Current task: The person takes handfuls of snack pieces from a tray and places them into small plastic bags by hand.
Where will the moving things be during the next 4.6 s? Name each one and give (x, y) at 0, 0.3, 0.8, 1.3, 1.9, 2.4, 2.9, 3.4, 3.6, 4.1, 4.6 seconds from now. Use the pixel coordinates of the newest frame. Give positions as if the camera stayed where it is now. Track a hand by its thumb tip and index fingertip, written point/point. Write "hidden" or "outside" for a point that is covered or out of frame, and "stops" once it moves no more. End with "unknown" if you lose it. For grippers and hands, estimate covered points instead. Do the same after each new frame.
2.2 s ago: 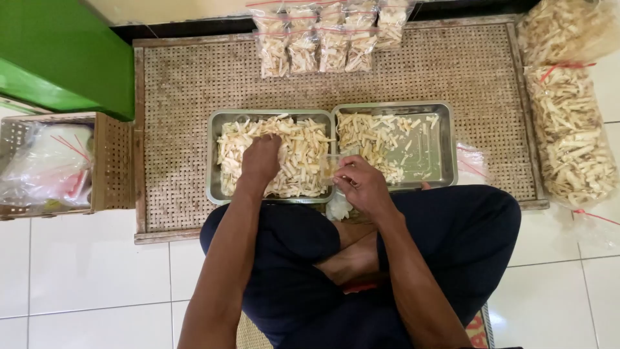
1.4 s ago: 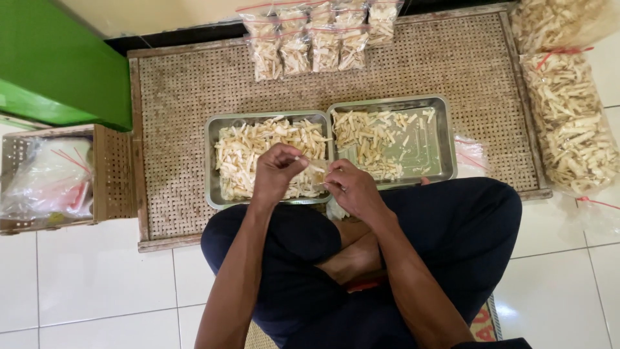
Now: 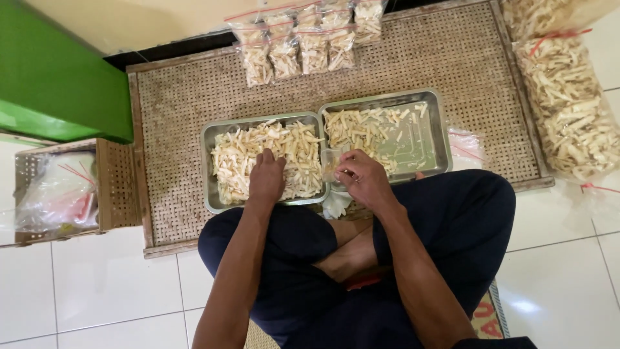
small clear zip bag: (331, 163) (331, 164) (320, 175) (321, 170) (318, 171) (310, 175) (311, 169) (304, 171) (311, 171) (307, 175) (301, 177)
left hand: (278, 174)/(281, 167) (274, 179)/(276, 173) (315, 174)/(316, 171) (275, 162)/(270, 149) (270, 158)/(270, 155) (299, 167)/(296, 161) (288, 171)/(280, 161) (293, 185)/(295, 171) (292, 188)/(292, 172) (290, 163)/(284, 162) (296, 166)/(296, 164)
right hand: (339, 174)/(337, 174) (339, 176)/(336, 176) (327, 179)/(329, 179) (329, 176)/(329, 178) (327, 178)/(325, 179) (320, 178)/(319, 180) (317, 177)/(317, 179) (313, 180)/(314, 181) (319, 179)/(320, 180) (316, 182)/(318, 184) (308, 183)/(309, 185)

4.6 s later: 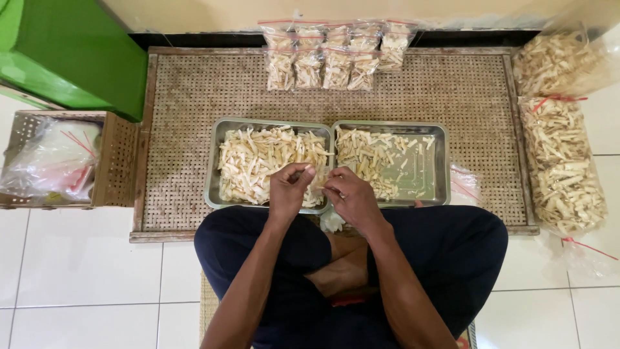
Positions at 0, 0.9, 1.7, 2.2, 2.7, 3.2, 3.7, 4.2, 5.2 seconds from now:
small clear zip bag: (319, 181) (324, 184) (337, 178) (342, 177) (330, 181) (337, 178) (339, 178) (338, 180) (323, 185)
left hand: (315, 170)/(313, 168) (321, 181)/(323, 172) (292, 161)/(293, 146) (310, 166)/(307, 163) (316, 167)/(315, 178) (306, 169)/(299, 166) (301, 177)/(297, 177) (299, 179)/(295, 174) (314, 180)/(314, 178)
right hand: (325, 189)/(325, 191) (325, 186)/(326, 189) (342, 186)/(342, 186) (349, 184)/(348, 185) (337, 187)/(340, 187) (341, 187)/(342, 188) (344, 186)/(344, 187) (343, 189)/(343, 190) (328, 188)/(328, 192)

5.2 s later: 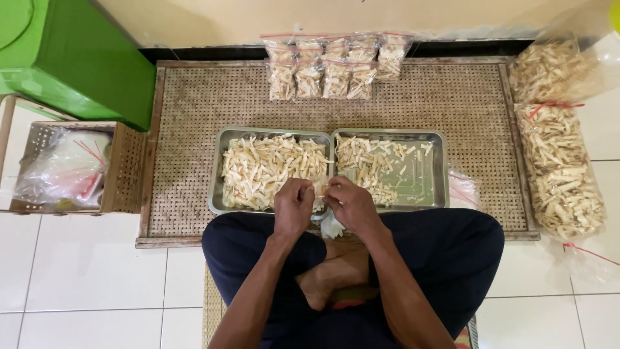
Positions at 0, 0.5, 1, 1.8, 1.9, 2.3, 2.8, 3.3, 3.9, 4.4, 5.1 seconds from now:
small clear zip bag: (320, 192) (321, 192) (335, 187) (334, 188) (333, 187) (324, 194) (321, 195) (316, 192) (324, 192) (315, 191) (316, 187)
left hand: (310, 187)/(311, 185) (319, 184)/(307, 181) (296, 198)/(297, 187) (295, 192)/(295, 185) (291, 188)/(291, 185) (290, 173)/(287, 168) (320, 184)/(318, 183) (296, 181)/(298, 171) (280, 182)/(280, 179) (300, 183)/(300, 178) (329, 215)/(308, 162)
right hand: (324, 195)/(324, 199) (326, 195)/(325, 199) (340, 195)/(340, 195) (341, 195)/(340, 194) (339, 196)/(339, 194) (332, 196)/(330, 198) (324, 196)/(324, 198) (326, 198)/(325, 196) (331, 198)/(331, 196) (322, 197)/(323, 195) (330, 191)/(329, 188)

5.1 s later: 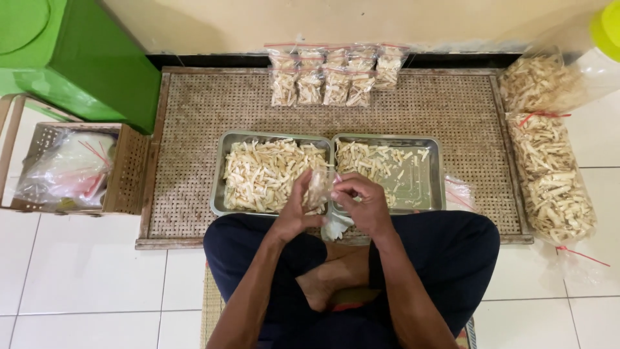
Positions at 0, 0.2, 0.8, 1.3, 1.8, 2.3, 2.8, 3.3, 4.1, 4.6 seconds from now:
small clear zip bag: (319, 189) (325, 184) (320, 181) (320, 186) (335, 184) (332, 189) (324, 195) (334, 191) (335, 193) (322, 197)
left hand: (332, 216)/(311, 165) (343, 211)/(335, 173) (339, 194)/(320, 164) (333, 213)/(318, 175) (277, 192)/(277, 183) (279, 177)/(276, 176) (326, 194)/(325, 187) (281, 198)/(282, 183) (272, 181)/(274, 175) (308, 194)/(307, 195)
right hand: (333, 193)/(333, 190) (332, 194)/(334, 182) (333, 189)/(335, 192) (336, 189)/(336, 195) (343, 192)/(343, 196) (338, 197)/(340, 199) (333, 200)/(336, 206) (340, 197)/(339, 202) (338, 201)/(340, 204) (329, 200)/(331, 206)

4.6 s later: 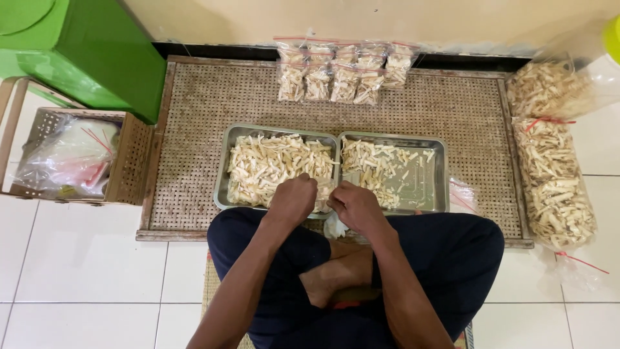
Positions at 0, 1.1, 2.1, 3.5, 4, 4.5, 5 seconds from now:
small clear zip bag: (324, 195) (334, 193) (340, 192) (331, 194) (332, 193) (334, 193) (326, 197)
left hand: (308, 191)/(307, 192) (293, 183)/(288, 167) (289, 174)/(290, 171) (291, 178)/(293, 167) (279, 190)/(279, 186) (273, 185)/(277, 177) (282, 178)/(280, 175)
right hand: (330, 198)/(332, 203) (338, 202)/(340, 204) (344, 200)/(344, 202) (334, 200)/(335, 204) (337, 202)/(337, 203) (339, 201)/(337, 201) (330, 202)/(330, 205)

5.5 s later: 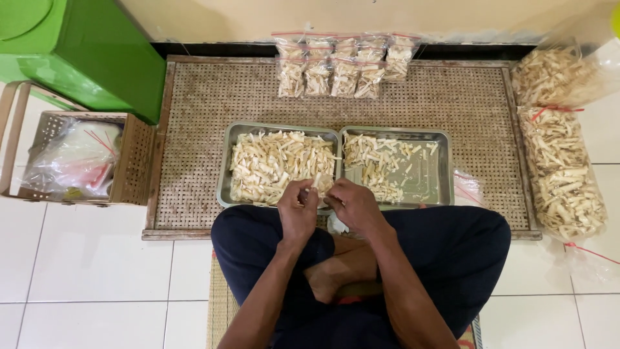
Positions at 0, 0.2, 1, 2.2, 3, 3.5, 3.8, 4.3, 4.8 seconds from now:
small clear zip bag: (323, 190) (324, 192) (329, 190) (326, 186) (325, 187) (330, 180) (325, 178) (328, 181) (343, 183)
left hand: (313, 188)/(314, 182) (315, 193)/(320, 189) (289, 176)/(286, 170) (325, 180)/(320, 180) (334, 212)/(315, 165) (345, 202)/(331, 182) (332, 191)/(325, 180) (333, 199)/(319, 176) (285, 185)/(288, 174)
right hand: (326, 196)/(332, 202) (326, 196)/(332, 203) (333, 196)/(335, 201) (333, 191)/(334, 195) (339, 191)/(336, 194) (346, 190)/(345, 192) (341, 187)/(340, 187) (342, 187)/(343, 193) (350, 189)/(353, 196)

